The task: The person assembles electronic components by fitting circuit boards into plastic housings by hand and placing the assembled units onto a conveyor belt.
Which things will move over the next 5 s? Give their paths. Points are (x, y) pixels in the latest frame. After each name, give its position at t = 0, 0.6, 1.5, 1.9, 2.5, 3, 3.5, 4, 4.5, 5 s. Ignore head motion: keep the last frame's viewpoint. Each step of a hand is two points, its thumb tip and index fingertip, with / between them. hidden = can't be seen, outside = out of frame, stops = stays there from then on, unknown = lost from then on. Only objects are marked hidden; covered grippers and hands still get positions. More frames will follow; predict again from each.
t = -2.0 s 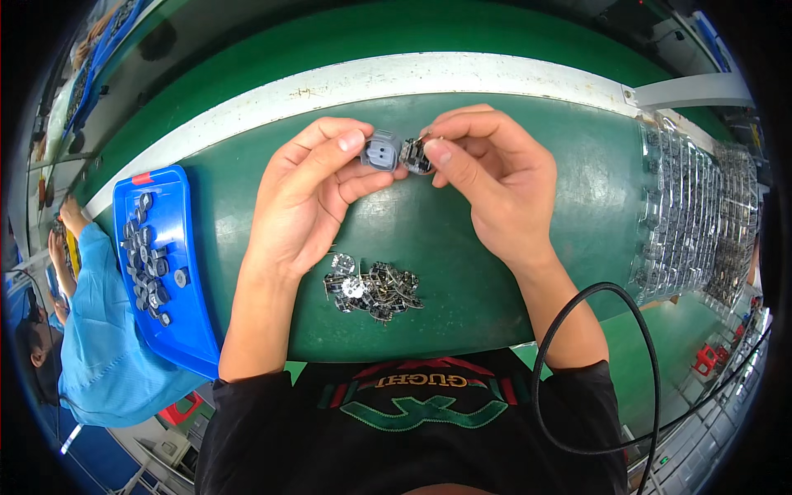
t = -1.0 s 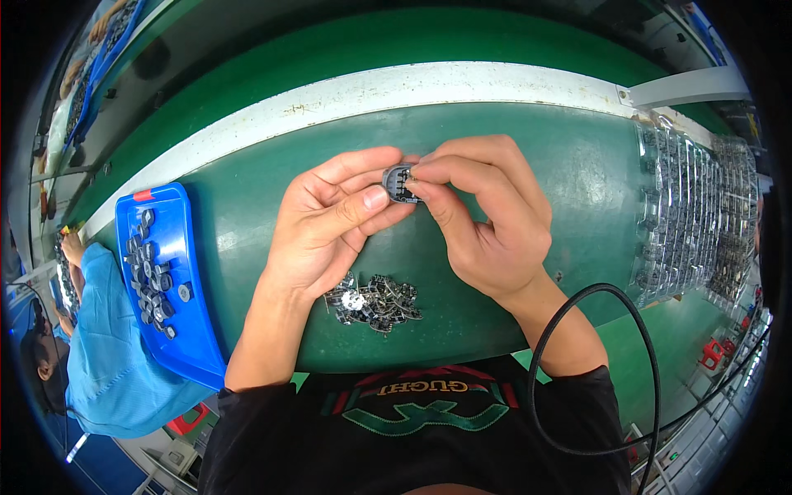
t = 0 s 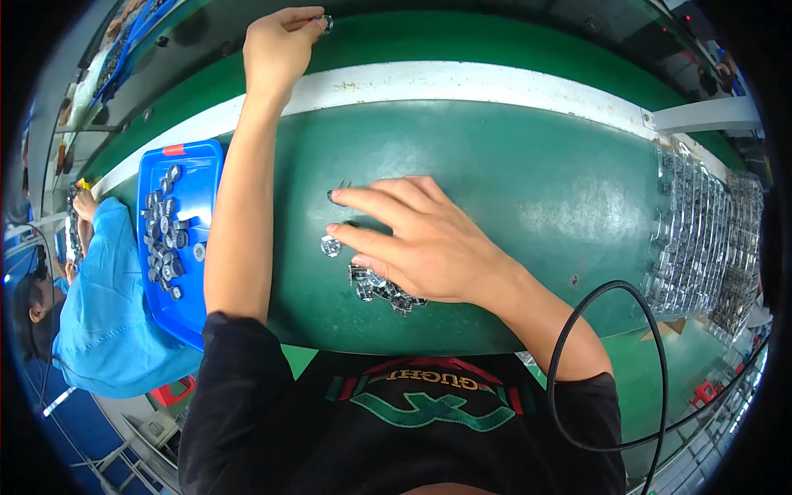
gray plastic housing: (325, 22) outside stops
small circuit board with pins: (327, 22) outside stops
gray plastic housing: hidden hidden (405, 138) (432, 156) (451, 173) (456, 176) (373, 65) (325, 10) outside outside
small circuit board with pins: hidden hidden (472, 159) (468, 167) (456, 173) (460, 176) (375, 65) (327, 9) outside outside
gray plastic housing: hidden hidden (180, 88) (180, 88) (180, 88) (180, 88) (180, 88) (180, 88) (264, 44) (419, 126)
small circuit board with pins: hidden (349, 231) (349, 231) (349, 231) (349, 231) (349, 231) (349, 231) (396, 202) (440, 176) (459, 160)
left hand: (324, 22)/(324, 11) (253, 38)/(246, 26) (387, 136)/(401, 116) (402, 148)/(425, 128) (422, 170)/(441, 142) (427, 175)/(442, 148) (376, 65)/(374, 48) (328, 10)/(319, 12) (271, 63)/(259, 47) (409, 162)/(412, 119)
right hand: (366, 260)/(345, 235) (424, 188)/(407, 150) (459, 166)/(458, 150) (469, 164)/(471, 144) (446, 169)/(450, 151) (450, 170)/(457, 155) (420, 191)/(410, 149) (375, 271)/(372, 235) (431, 194)/(426, 161) (467, 164)/(461, 126)

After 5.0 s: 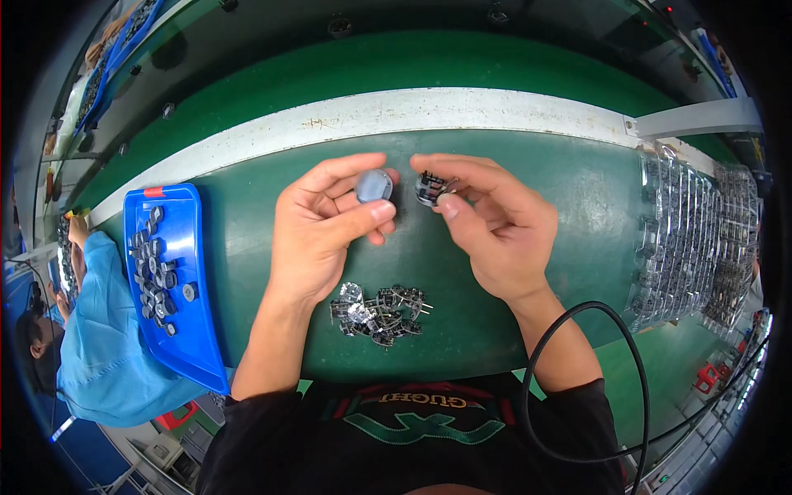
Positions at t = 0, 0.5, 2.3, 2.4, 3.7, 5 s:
gray plastic housing: (374, 187) (400, 194) (293, 26) stops
small circuit board with pins: (432, 189) (419, 196) (293, 25) stops
gray plastic housing: (168, 110) (168, 110) (225, 80) (225, 80) (411, 215) (299, 22)
small circuit board with pins: hidden hidden (407, 224) (410, 221) (412, 215) (302, 20)
left hand: (377, 204)/(378, 155) (384, 205)/(400, 163) (234, 72)/(228, 65) (235, 75)/(229, 67) (390, 228)/(403, 185) (294, 26)/(283, 28)
right hand: (436, 203)/(426, 166) (439, 198)/(439, 178) (422, 240)/(404, 226) (421, 236)/(407, 220) (430, 213)/(444, 204) (426, 255)/(406, 251)

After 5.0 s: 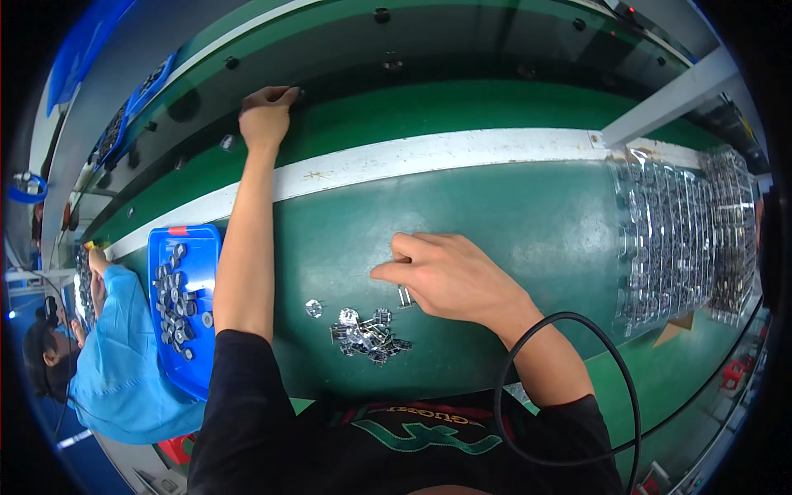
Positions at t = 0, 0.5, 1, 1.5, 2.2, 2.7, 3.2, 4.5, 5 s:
gray plastic housing: (297, 94) (416, 70) (416, 70) (416, 70) (416, 70) (416, 70) (416, 70) (416, 70) hidden
small circuit board with pins: (298, 93) (416, 69) (416, 69) (416, 69) (416, 69) (416, 69) (416, 69) (416, 69) hidden
gray plastic housing: (228, 142) (242, 133) (364, 199) (379, 232) (385, 242) (329, 119) (317, 87) (317, 87) hidden
small circuit board with pins: hidden (405, 231) (415, 221) (401, 232) (393, 244) (329, 118) (317, 86) (317, 86) hidden
gray plastic housing: (179, 162) (179, 162) (179, 162) (179, 162) (179, 162) (179, 162) hidden (421, 214) (412, 192)
small circuit board with pins: (406, 301) (406, 301) (406, 301) (406, 301) (406, 301) (406, 301) (403, 282) (430, 215) (419, 193)
left hand: (297, 87)/(289, 88) (252, 132)/(247, 122) (351, 194)/(370, 184) (366, 229)/(389, 213) (372, 238)/(387, 218) (327, 120)/(322, 111) (277, 99)/(257, 98) (413, 234)/(431, 195) (406, 206)/(419, 178)
right hand: (414, 279)/(397, 276) (418, 254)/(401, 250) (425, 225)/(415, 216) (406, 230)/(406, 218) (406, 239)/(403, 235) (397, 283)/(427, 263) (407, 291)/(419, 275) (432, 209)/(436, 203) (432, 206)/(422, 189)

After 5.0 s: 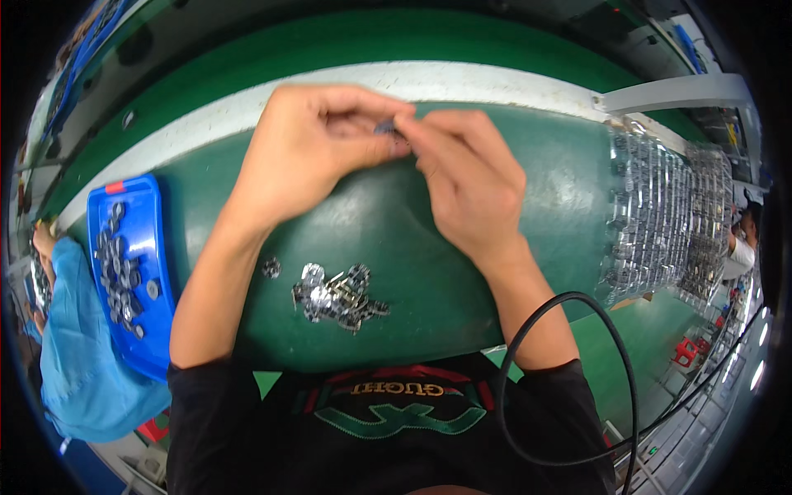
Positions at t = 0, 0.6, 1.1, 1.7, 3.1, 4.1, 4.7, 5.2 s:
gray plastic housing: (387, 127) (241, 46) (277, 28) stops
small circuit board with pins: (392, 130) (243, 44) (277, 25) stops
gray plastic housing: (153, 288) (153, 288) (148, 290) (274, 195) (334, 138) (476, 5) stops
small circuit board with pins: hidden (340, 292) (375, 244) (369, 197) (341, 144) (476, 3) stops
gray plastic housing: (127, 119) (127, 119) (127, 119) (127, 119) (127, 119) (244, 47) (375, 167) (364, 141)
small circuit board with pins: hidden hidden hidden hidden hidden (331, 219) (383, 166) (369, 142)
left hand: (385, 143)/(402, 110) (218, 43)/(213, 48) (159, 288)/(146, 279) (227, 186)/(263, 146) (339, 148)/(343, 107) (255, 57)/(247, 38) (368, 192)/(375, 145) (368, 160)/(373, 121)
right hand: (419, 145)/(410, 122) (379, 281)/(361, 281) (402, 233)/(393, 224) (382, 192)/(378, 167) (381, 193)/(358, 163) (354, 203)/(351, 188) (394, 164)/(397, 154) (398, 165)/(385, 143)

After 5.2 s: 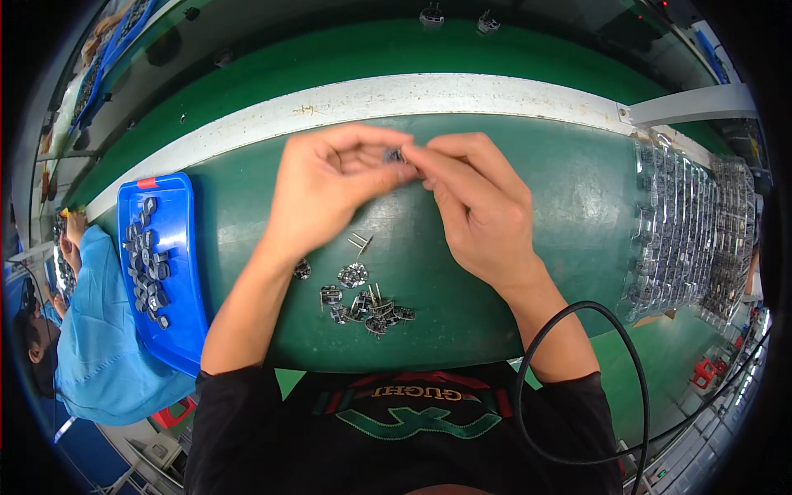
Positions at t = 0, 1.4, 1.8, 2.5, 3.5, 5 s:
gray plastic housing: (394, 156) (365, 3) (365, 3) (365, 3) (365, 3) hidden
small circuit board with pins: (398, 156) (365, 2) (365, 2) (365, 2) (365, 2) hidden
gray plastic housing: (223, 58) (401, 165) (398, 192) (301, 20) (348, 6) (348, 6)
small circuit board with pins: hidden (415, 171) (406, 192) (303, 20) (348, 4) (348, 4)
gray plastic housing: hidden (153, 106) (153, 106) (153, 106) (380, 162) (353, 33)
small circuit board with pins: hidden hidden hidden hidden (402, 189) (351, 29)
left hand: (398, 171)/(403, 133) (398, 193)/(395, 145) (409, 214)/(408, 166) (303, 12)/(296, 12) (378, 182)/(374, 135) (154, 182)/(147, 177)
right hand: (427, 176)/(415, 156) (427, 171)/(431, 160) (420, 186)/(422, 179) (382, 264)/(349, 261) (408, 193)/(414, 175) (366, 301)/(366, 289)

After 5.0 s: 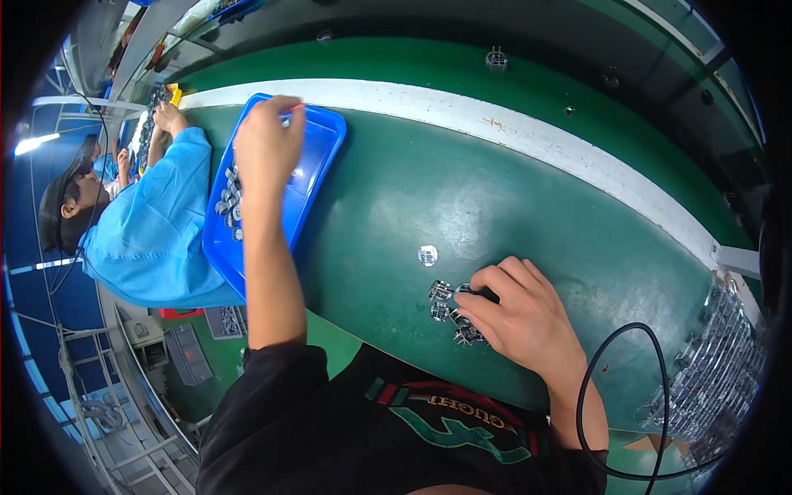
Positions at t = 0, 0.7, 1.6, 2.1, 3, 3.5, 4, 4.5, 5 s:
gray plastic housing: hidden (267, 144) (554, 244) (550, 249) (545, 256) (593, 102) (625, 103) stops
small circuit board with pins: (465, 292) (511, 274) (570, 263) (581, 255) (550, 258) (593, 101) (625, 100) stops
gray plastic housing: (325, 37) (325, 37) (325, 37) (325, 37) (325, 37) (325, 37) (414, 85) (520, 172) (530, 237)
small circuit board with pins: hidden (494, 304) (494, 304) (494, 304) (494, 304) (492, 307) (530, 269) (565, 250) (560, 246)
left hand: (307, 106)/(300, 98) (284, 139)/(278, 132) (518, 254)/(534, 210) (529, 272)/(542, 220) (531, 268)/(549, 229) (545, 76)/(537, 66) (488, 43)/(479, 24) (536, 198)/(554, 162) (533, 258)/(551, 222)
right hand: (470, 313)/(477, 303) (526, 277)/(526, 270) (560, 260)/(571, 250) (562, 246)/(572, 228) (539, 255)/(541, 244) (497, 315)/(503, 300) (529, 271)/(526, 265) (563, 252)/(566, 233) (563, 243)/(571, 237)

